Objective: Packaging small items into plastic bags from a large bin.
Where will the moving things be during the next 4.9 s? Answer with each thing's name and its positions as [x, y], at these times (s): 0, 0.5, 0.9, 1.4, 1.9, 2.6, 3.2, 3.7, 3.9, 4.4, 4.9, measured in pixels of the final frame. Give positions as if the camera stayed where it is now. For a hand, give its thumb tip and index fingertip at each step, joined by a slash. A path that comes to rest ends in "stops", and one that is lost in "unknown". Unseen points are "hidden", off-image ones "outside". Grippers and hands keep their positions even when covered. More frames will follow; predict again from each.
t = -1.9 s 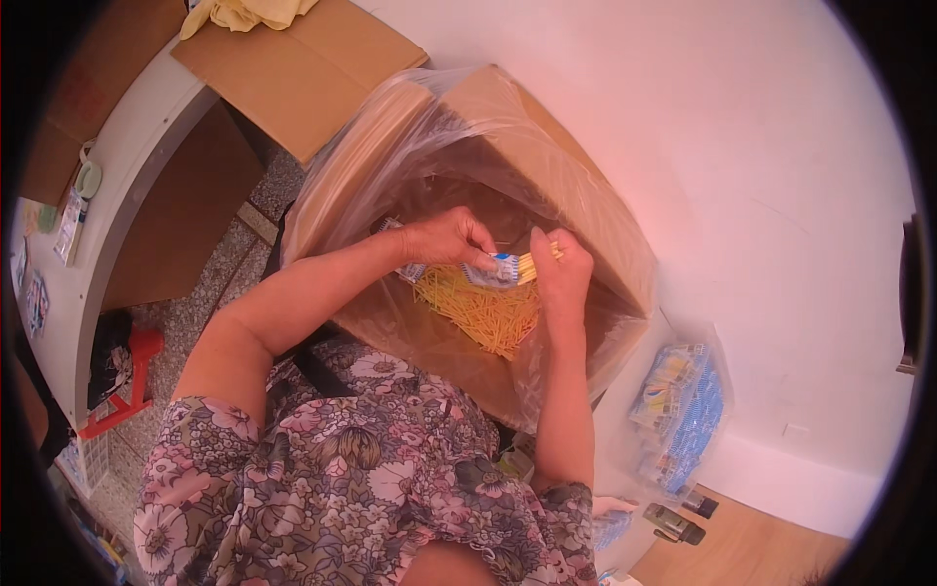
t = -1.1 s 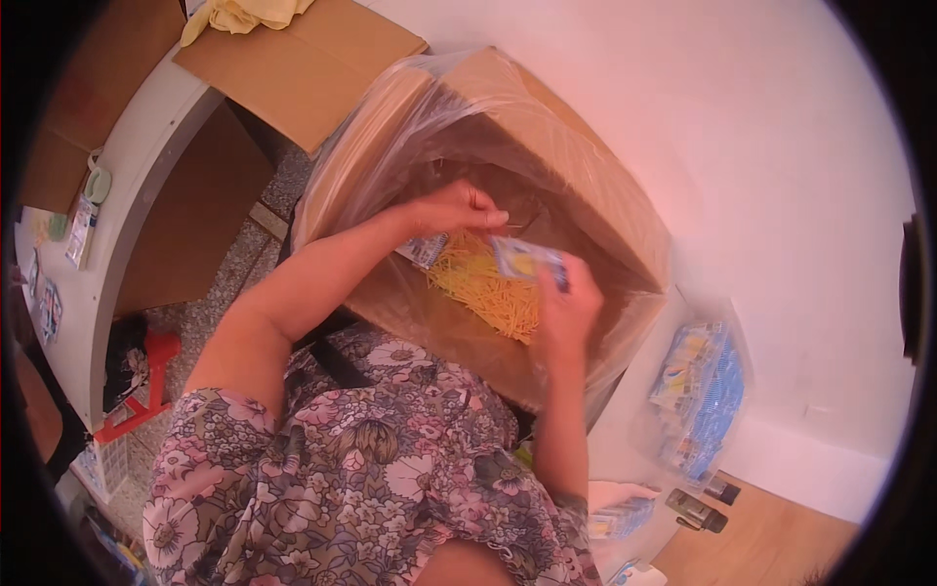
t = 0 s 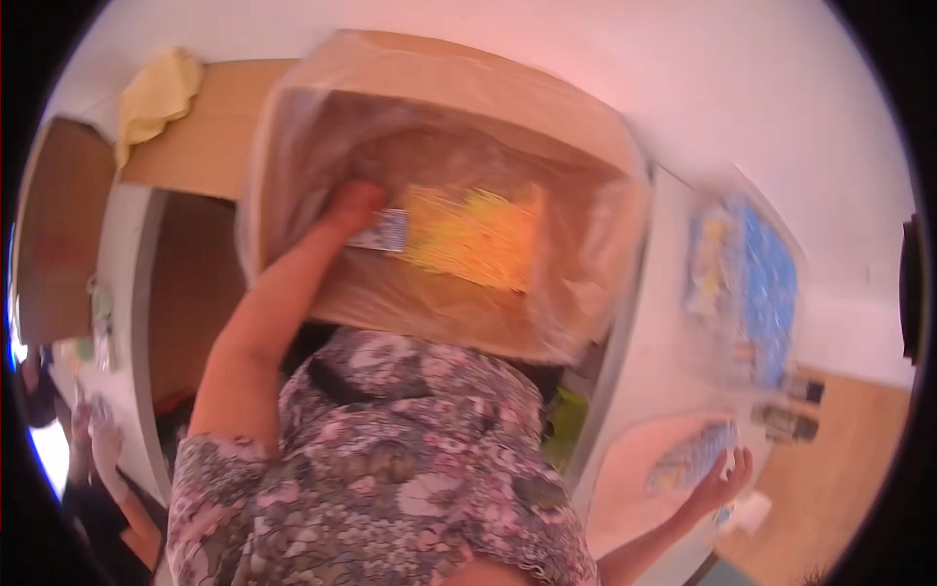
small blue-and-white plastic bag: hidden [384, 228] [386, 230] [408, 228] [422, 152] stops
left hand: [375, 216]/[374, 209] [366, 221]/[374, 199] [367, 212]/[377, 201] [399, 222]/[404, 214] [412, 154]/[420, 157] stops
right hand: [725, 454]/[738, 450] [597, 308]/[596, 298] [557, 297]/[556, 287] [485, 252]/[489, 235] [491, 184]/[495, 180] [467, 222]/[465, 209] [470, 224]/[471, 217] [488, 207]/[493, 205] [498, 215]/[500, 214] stops

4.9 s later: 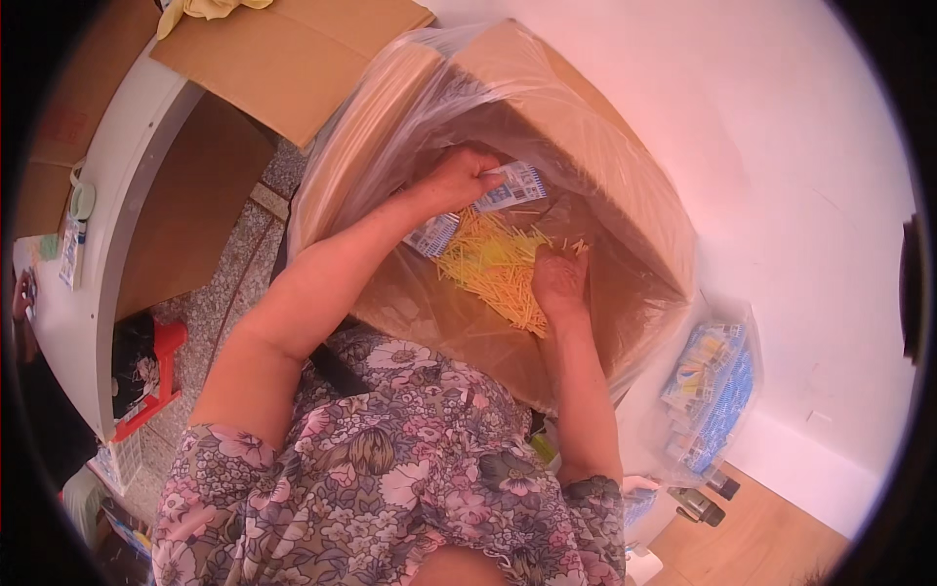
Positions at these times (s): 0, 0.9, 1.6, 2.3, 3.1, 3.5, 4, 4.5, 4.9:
small blue-and-white plastic bag: [511, 186] [516, 227] [531, 277] [516, 268] [519, 244] [514, 269] [520, 267] [510, 280] [519, 254]
bunch of yellow sticks: [568, 249] [558, 218] [543, 232] [536, 227] [529, 204] [534, 231] [536, 224] [528, 232] [533, 284]
left hand: [499, 181]/[502, 177] [508, 216]/[512, 219] [523, 270]/[529, 275] [512, 260]/[506, 255] [518, 234]/[514, 236] [515, 258]/[510, 257] [519, 255]/[517, 255] [512, 270]/[508, 268] [517, 249]/[517, 248]
right hand: [544, 262]/[546, 256] [565, 193]/[553, 191] [533, 225]/[534, 211] [540, 218]/[540, 224] [521, 274]/[523, 273] [537, 244]/[532, 244] [562, 256]/[554, 256] [536, 224]/[533, 231] [545, 253]/[548, 259]

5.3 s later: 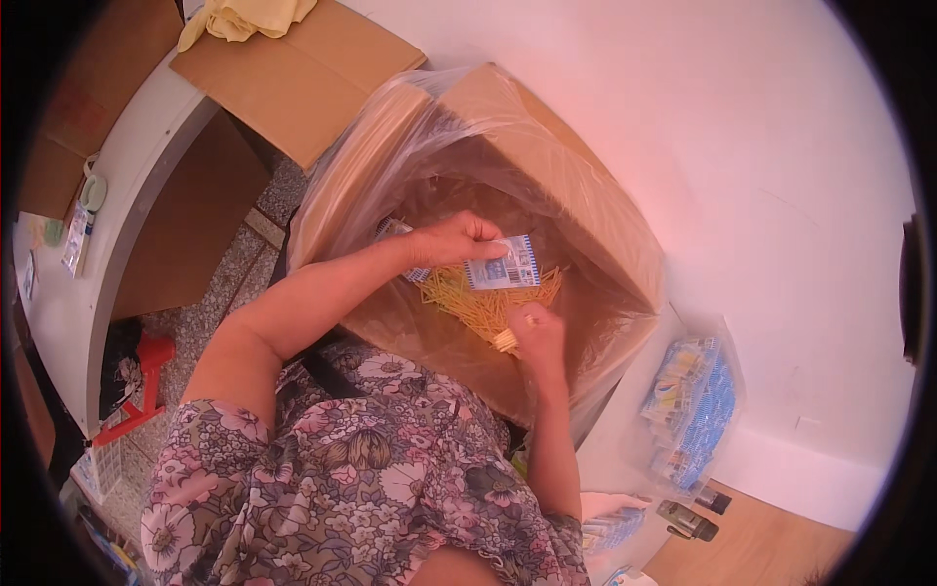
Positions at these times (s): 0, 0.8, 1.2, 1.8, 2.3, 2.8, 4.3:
small blue-and-white plastic bag: [502, 264] [509, 266] [501, 267] [641, 513] [609, 530] hidden hidden
bunch of yellow sticks: [507, 338] [524, 267] [497, 273] [638, 513] hidden hidden hidden
small blue-and-white plastic bag: hidden hidden hidden [405, 245] [405, 245] [455, 274] [482, 300]
left hand: [502, 257]/[501, 262] [500, 266]/[501, 265] [500, 255]/[499, 261] [384, 239]/[414, 214] [402, 217]/[414, 215] [469, 277]/[471, 271] [482, 298]/[487, 299]
right hand: [506, 313]/[511, 324] [540, 241]/[545, 256] [519, 266]/[530, 259] [648, 517]/[656, 512] [627, 542]/[637, 543] [493, 287]/[501, 274] [500, 263]/[499, 263]

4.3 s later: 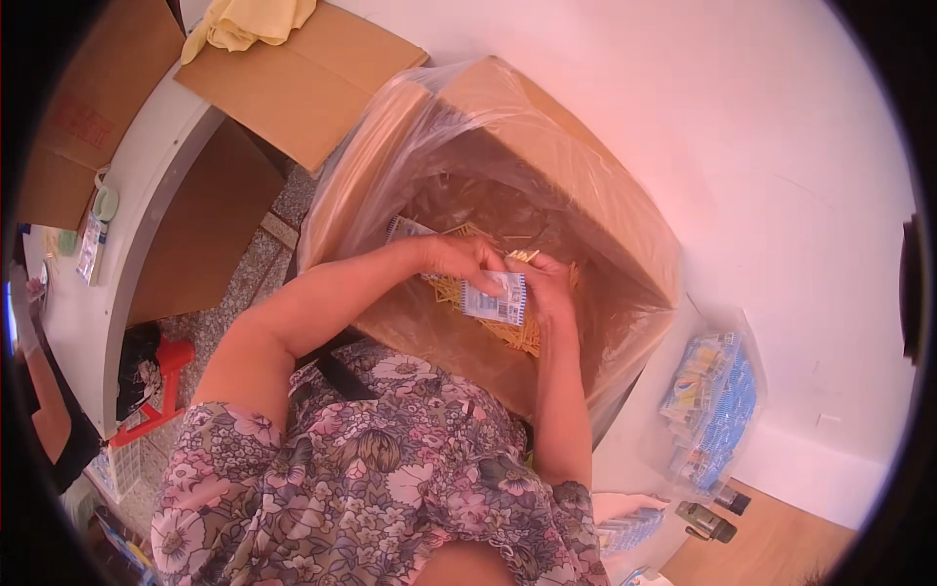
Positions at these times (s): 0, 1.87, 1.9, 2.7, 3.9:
small blue-and-white plastic bag: [495, 297] [495, 256] [495, 258] [505, 279] [510, 252]
bunch of yellow sticks: [520, 258] [504, 221] [504, 223] [515, 244] [492, 347]
left hand: [494, 295]/[500, 297] [499, 250]/[500, 251] [499, 252]/[500, 252] [503, 270]/[507, 266] [509, 251]/[511, 255]
right hand: [512, 260]/[511, 260] [513, 278]/[513, 283] [518, 279]/[517, 285] [523, 265]/[519, 269] [494, 331]/[501, 330]

